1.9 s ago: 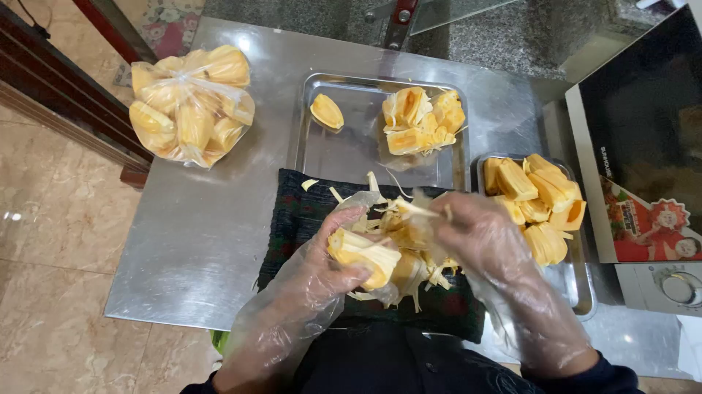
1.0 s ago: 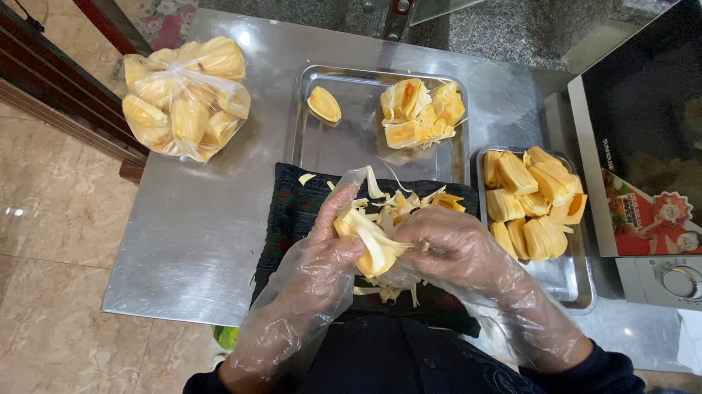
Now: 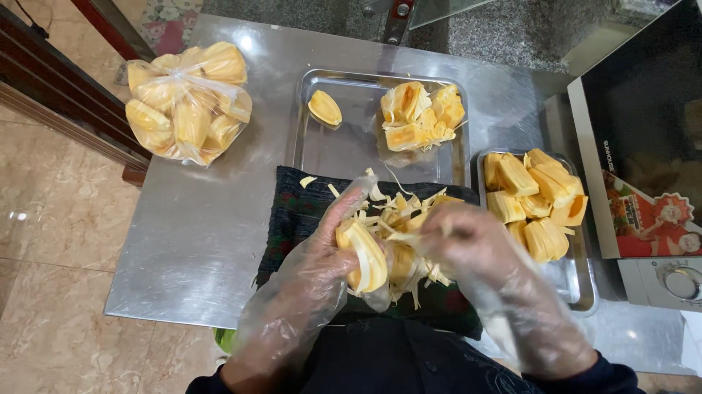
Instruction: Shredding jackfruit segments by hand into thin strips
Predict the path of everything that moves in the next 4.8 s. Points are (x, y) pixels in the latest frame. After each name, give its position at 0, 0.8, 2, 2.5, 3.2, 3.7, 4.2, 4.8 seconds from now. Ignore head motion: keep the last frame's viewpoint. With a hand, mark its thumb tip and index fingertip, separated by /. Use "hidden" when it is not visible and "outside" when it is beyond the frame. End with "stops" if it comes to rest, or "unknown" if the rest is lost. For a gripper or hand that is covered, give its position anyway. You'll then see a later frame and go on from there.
yellow jackfruit pod: (363, 255) (360, 246) (359, 236) (366, 247) (363, 235) (386, 237) (401, 233) (354, 222)
left hand: (349, 265)/(349, 187) (368, 259)/(345, 190) (359, 245)/(344, 196) (368, 253)/(359, 210) (349, 247)/(349, 189) (364, 222)/(373, 192) (396, 246)/(382, 202) (331, 219)/(344, 201)
right hand: (428, 239)/(425, 237) (435, 220)/(424, 211) (390, 261)/(384, 239) (397, 266)/(386, 251) (427, 257)/(433, 248) (396, 256)/(393, 225) (433, 239)/(424, 221) (417, 241)/(437, 254)

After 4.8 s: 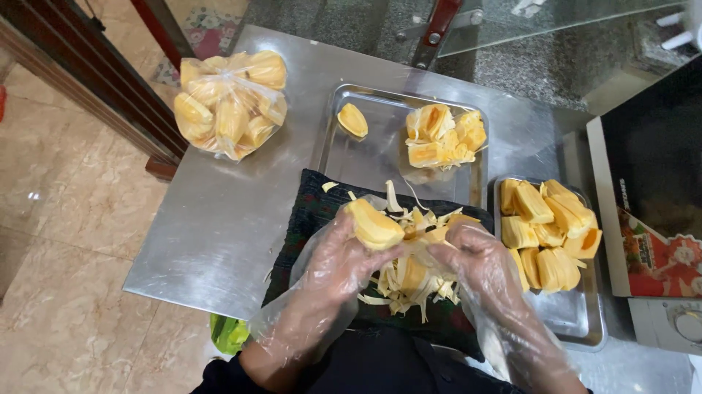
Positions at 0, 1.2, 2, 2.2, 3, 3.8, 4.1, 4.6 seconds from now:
yellow jackfruit pod: (374, 224) (380, 219) (485, 248) (537, 281) (597, 272) (591, 275) stops
slender yellow jackfruit pod: hidden hidden hidden hidden (455, 242) (455, 242) (440, 240) (418, 236)
left hand: (354, 218)/(366, 204) (366, 222)/(372, 207) (472, 220)/(498, 232) (435, 235)/(448, 217) (397, 218)/(407, 211) (347, 214)/(363, 205) (339, 200)/(338, 180) (329, 233)/(285, 178)
right hand: (432, 250)/(449, 265) (458, 241)/(448, 229) (467, 272)/(473, 243) (525, 305)/(529, 282) (586, 279)/(593, 283) (669, 276)/(672, 270) (483, 269)/(470, 231) (432, 256)/(425, 215)

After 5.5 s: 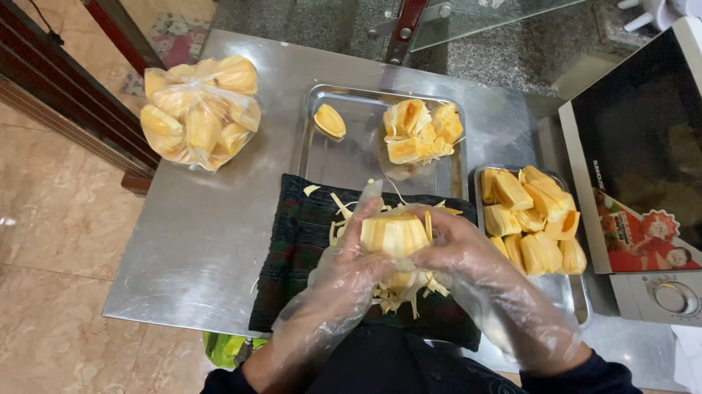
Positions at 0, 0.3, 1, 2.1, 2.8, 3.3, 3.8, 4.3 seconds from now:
slender yellow jackfruit pod: (393, 235) (378, 241) (371, 250) (319, 221) (365, 226) (384, 237) (365, 232) (379, 238)
broad yellow jackfruit pod: hidden (402, 245) (404, 261) (404, 229) hidden hidden hidden hidden
left hand: (394, 263)/(373, 200) (375, 267)/(368, 209) (385, 270)/(380, 232) (291, 230)/(319, 196) (323, 208)/(385, 211) (392, 262)/(381, 200) (379, 243)/(370, 212) (393, 254)/(380, 225)
right hand: (412, 261)/(398, 218) (402, 265)/(396, 222) (397, 282)/(395, 238) (402, 254)/(405, 213) (387, 247)/(378, 216) (409, 231)/(395, 228) (419, 231)/(423, 204) (396, 247)/(401, 242)

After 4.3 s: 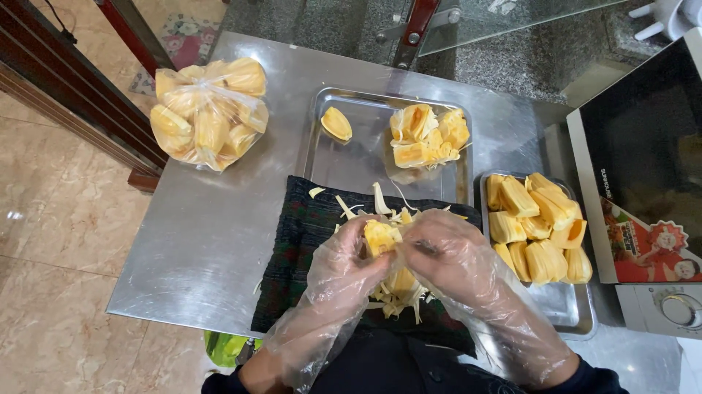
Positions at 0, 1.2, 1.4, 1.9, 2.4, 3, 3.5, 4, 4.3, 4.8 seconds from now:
slender yellow jackfruit pod: (381, 238) (365, 234) (361, 232) (358, 234) (349, 234) (369, 253) (380, 260) (383, 262) (383, 260) (346, 231)
left hand: (394, 254)/(382, 225) (378, 256)/(366, 218) (377, 253)/(370, 210) (365, 264)/(366, 208) (346, 237)/(368, 200) (380, 280)/(385, 217) (398, 277)/(404, 212) (393, 276)/(405, 212) (398, 274)/(395, 216) (326, 231)/(344, 194)
right hand: (397, 246)/(403, 241) (435, 223)/(437, 230) (422, 242)/(438, 247) (416, 242)/(432, 256) (426, 258)/(422, 232) (412, 254)/(411, 241) (423, 257)/(419, 234) (412, 270)/(408, 248) (417, 262)/(411, 250) (453, 252)/(450, 248)

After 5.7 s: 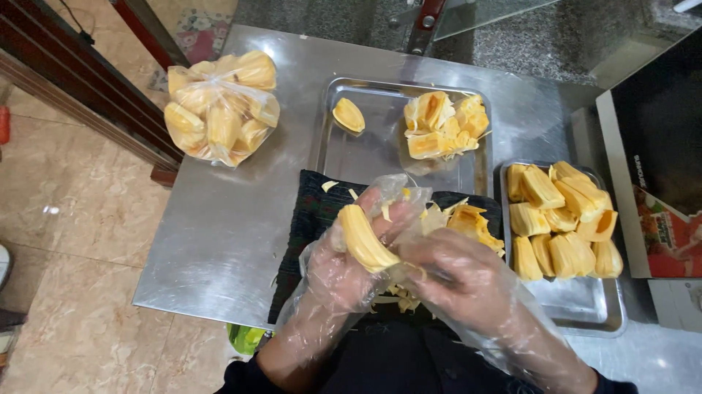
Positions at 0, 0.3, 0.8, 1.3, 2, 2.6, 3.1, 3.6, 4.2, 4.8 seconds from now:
slender yellow jackfruit pod: (365, 240) (328, 231) (317, 222) (350, 223) (426, 224) (443, 244) (618, 270) (594, 239) stops
left hand: (341, 225)/(377, 192) (316, 208)/(353, 194) (307, 206)/(330, 188) (322, 207)/(360, 190) (384, 210)/(426, 199) (392, 214)/(449, 212) (370, 201)/(412, 189) (366, 208)/(396, 192) (318, 203)/(343, 179) (307, 210)/(299, 179)
right hand: (409, 276)/(406, 254) (437, 278)/(452, 272) (456, 261)/(446, 222) (429, 273)/(437, 206) (435, 247)/(448, 206) (461, 262)/(455, 226) (614, 288)/(644, 268) (592, 244)/(632, 224) (644, 252)/(661, 234) (436, 242)/(425, 224)

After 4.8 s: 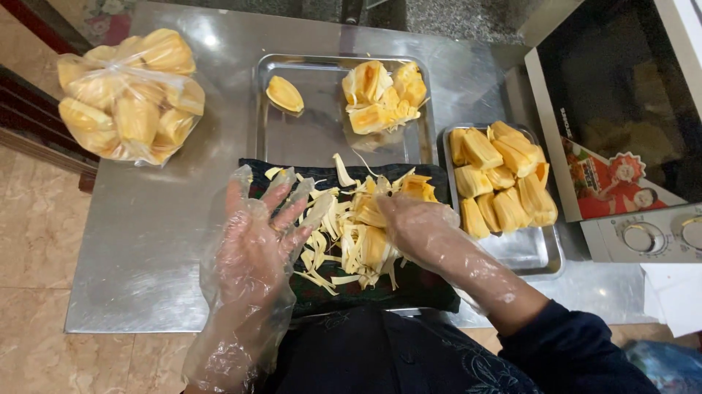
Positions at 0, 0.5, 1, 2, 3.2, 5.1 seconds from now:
broad yellow jackfruit pod: (371, 210) (373, 198) (326, 202) (302, 203) (313, 222) (364, 199)
left hand: (248, 209)/(238, 175) (273, 207)/(278, 189) (318, 220)/(314, 173) (303, 234)/(290, 177) (297, 255)/(303, 191) (346, 225)/(336, 187)
right hand: (391, 222)/(379, 205) (385, 199)/(373, 187) (366, 235)/(359, 184) (399, 197)/(402, 189) (398, 232)/(403, 223) (391, 230)/(384, 190)

